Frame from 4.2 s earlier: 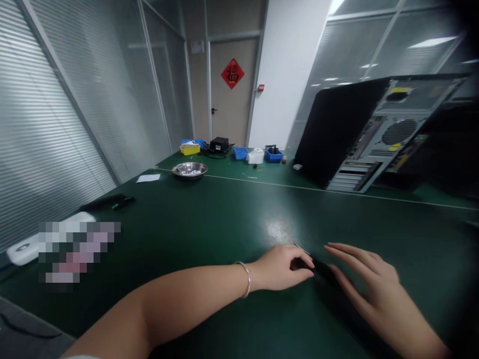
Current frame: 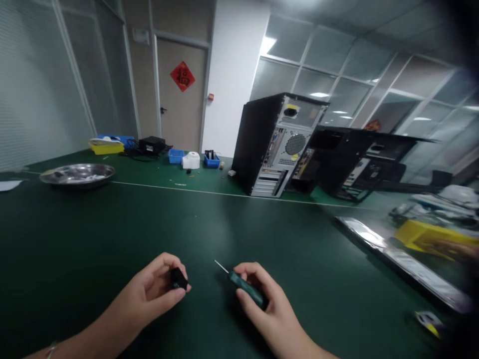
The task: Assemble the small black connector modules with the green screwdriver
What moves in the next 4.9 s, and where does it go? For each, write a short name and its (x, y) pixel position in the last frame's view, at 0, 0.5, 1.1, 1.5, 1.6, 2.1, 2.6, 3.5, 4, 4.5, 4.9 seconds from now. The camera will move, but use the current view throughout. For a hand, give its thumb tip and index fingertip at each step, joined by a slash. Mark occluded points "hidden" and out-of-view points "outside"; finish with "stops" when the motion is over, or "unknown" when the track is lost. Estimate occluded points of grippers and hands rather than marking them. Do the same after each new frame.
green-handled screwdriver: (241, 283) (235, 310) (231, 313) (230, 312) (230, 312) (228, 314) (228, 314) (233, 302) stops
small black connector housing: (179, 278) (187, 298) (190, 305) (191, 307) (191, 306) (191, 307) (192, 309) (185, 303) (185, 329) (185, 329) (182, 321)
tiny green circuit board: hidden (186, 291) (188, 299) (189, 301) (188, 300) (189, 300) (189, 300) (187, 294) (190, 307) (194, 320) (194, 317)
left hand: (184, 288)/(182, 278) (185, 296)/(196, 291) (184, 303)/(201, 296) (188, 306)/(199, 298) (188, 306)/(199, 297) (190, 307)/(198, 299) (190, 309)/(199, 302) (183, 296)/(195, 299) (185, 318)/(201, 326) (186, 319)/(202, 321) (191, 336)/(203, 311)
right hand: (238, 287)/(234, 275) (231, 317)/(219, 294) (227, 318)/(214, 302) (227, 320)/(215, 304) (226, 320)/(215, 302) (225, 322)/(213, 305) (224, 324)/(213, 304) (228, 307)/(221, 293) (226, 309)/(219, 294) stops

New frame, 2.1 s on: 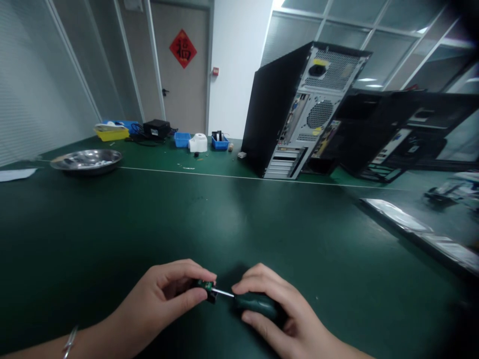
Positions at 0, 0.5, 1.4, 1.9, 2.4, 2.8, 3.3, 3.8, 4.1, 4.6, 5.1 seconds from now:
green-handled screwdriver: (249, 301) (249, 301) (254, 288) (252, 290) (252, 291) (252, 291) (251, 292) (254, 266) (236, 285) (228, 282) hidden
small black connector housing: (209, 293) (209, 295) (202, 288) (204, 313) (204, 314) (199, 306) (200, 296) (206, 283) (206, 283) (207, 285) (211, 291)
tiny green circuit board: (206, 285) (206, 285) (204, 279) (208, 292) (212, 305) (212, 302) (212, 302) (212, 302) (212, 302) (212, 302) (218, 305)
left hand: (207, 293)/(216, 285) (208, 295)/(217, 288) (200, 281)/(212, 285) (203, 303)/(220, 311) (204, 304)/(220, 306) (210, 322)/(221, 296) (203, 306)/(214, 288) (203, 294)/(212, 271) (205, 296)/(214, 272) (207, 297)/(215, 272) (211, 300)/(217, 279)
right hand: (248, 311)/(234, 294) (247, 313)/(234, 293) (250, 294)/(240, 279) (248, 296)/(238, 280) (247, 297)/(238, 281) (247, 298)/(238, 282) (246, 297)/(236, 282) (255, 283)/(248, 251) (254, 294)/(240, 278) (227, 333)/(210, 296) (237, 326)/(229, 327)

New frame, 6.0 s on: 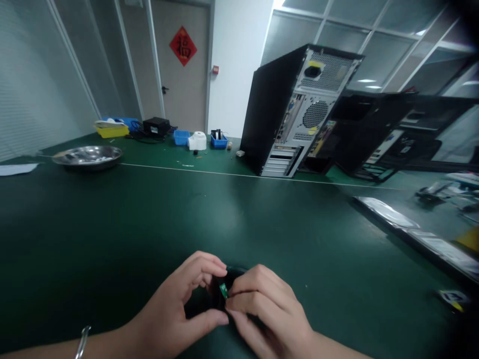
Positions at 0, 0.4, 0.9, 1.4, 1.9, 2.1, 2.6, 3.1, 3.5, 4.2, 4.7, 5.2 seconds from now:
small black connector housing: (217, 292) (219, 289) (219, 291) (220, 289) (220, 289) (220, 289) (218, 290) (219, 290) (218, 278) (205, 264) (200, 258) (191, 258)
tiny green circuit board: (224, 290) (224, 285) (226, 294) (227, 293) (229, 292) (228, 295) (227, 295) (226, 297) (216, 286) (203, 270) (198, 259) (192, 255)
left hand: (221, 313)/(226, 281) (222, 316)/(231, 280) (225, 316)/(230, 274) (226, 317)/(229, 273) (225, 313)/(229, 272) (226, 318)/(228, 275) (227, 320)/(226, 276) (226, 309)/(225, 280) (220, 294)/(227, 265) (206, 270)/(217, 255) (198, 257)/(208, 250) (198, 263)/(208, 250)
right hand: (236, 309)/(227, 313) (230, 307)/(223, 303) (229, 305)/(227, 294) (233, 304)/(231, 296) (229, 304)/(226, 290) (230, 304)/(227, 290) (229, 305)/(224, 289) (228, 306)/(222, 291) (233, 305)/(223, 283) (245, 269)/(237, 265) (254, 266)/(243, 261) (244, 269)/(235, 261)

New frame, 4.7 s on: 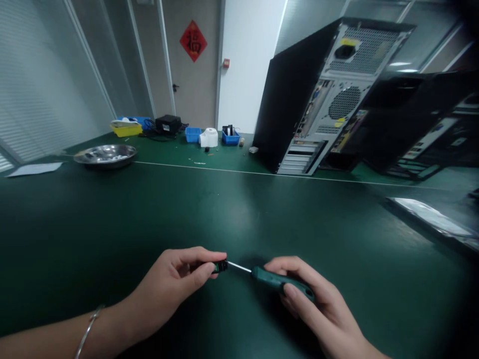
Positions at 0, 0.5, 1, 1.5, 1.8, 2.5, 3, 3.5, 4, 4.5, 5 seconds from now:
green-handled screwdriver: (271, 279) (260, 277) (260, 278) (261, 286) stops
small black connector housing: (219, 266) (209, 266) (212, 272) (213, 275) (215, 279) (216, 279) (216, 277) (217, 277) (218, 277) (219, 278) (210, 257)
left hand: (217, 266)/(227, 257) (217, 272)/(228, 258) (215, 278)/(215, 268) (215, 281)/(211, 274) (216, 288)/(211, 276) (219, 285)/(211, 273) (219, 283)/(211, 273) (220, 280)/(213, 277) (219, 284)/(212, 274) (221, 283)/(213, 274) (211, 258)/(211, 250)
right hand: (283, 281)/(268, 273) (270, 284)/(258, 272) (263, 286)/(258, 275) (260, 294)/(251, 277) (259, 292)/(249, 279) (259, 292)/(249, 280) (259, 292)/(249, 279) (261, 292)/(251, 275) (259, 294)/(251, 278) (260, 297)/(251, 281) (261, 293)/(252, 279)

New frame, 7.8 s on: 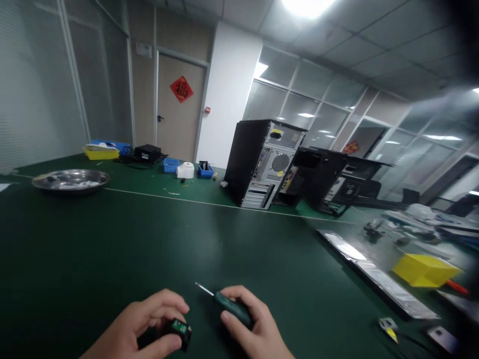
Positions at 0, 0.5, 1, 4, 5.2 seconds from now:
green-handled screwdriver: (226, 303) (220, 311) (220, 311) (224, 285) (212, 330)
small black connector housing: (181, 335) (183, 308) (185, 308) (178, 340) (200, 309)
tiny green circuit board: (180, 326) (181, 301) (184, 302) (189, 328) hidden
left hand: (179, 330)/(185, 309) (179, 312)/(182, 303) (183, 316)/(185, 303) unknown
right hand: (222, 309)/(219, 297) (215, 316)/(213, 307) (217, 314)/(213, 308) (221, 288)/(219, 286) outside/(203, 333)

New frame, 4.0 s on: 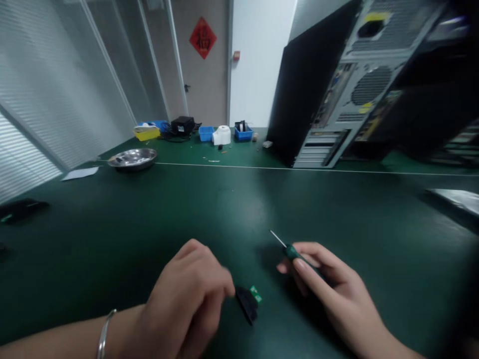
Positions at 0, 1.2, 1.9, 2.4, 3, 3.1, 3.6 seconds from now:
green-handled screwdriver: (295, 255) (284, 300) (316, 283) (302, 300) (298, 304) (301, 300) (308, 286)
small black connector housing: (246, 304) (269, 280) (274, 290) (274, 302) (273, 293) (274, 295) (270, 299)
tiny green circuit board: (256, 294) hidden (295, 286) (285, 304) (276, 299) (274, 298) (268, 293)
right hand: (292, 259)/(287, 255) (279, 336)/(273, 301) (287, 296)/(290, 284) (278, 316)/(281, 299) (276, 318)/(274, 295) (279, 311)/(276, 290) (290, 293)/(286, 281)

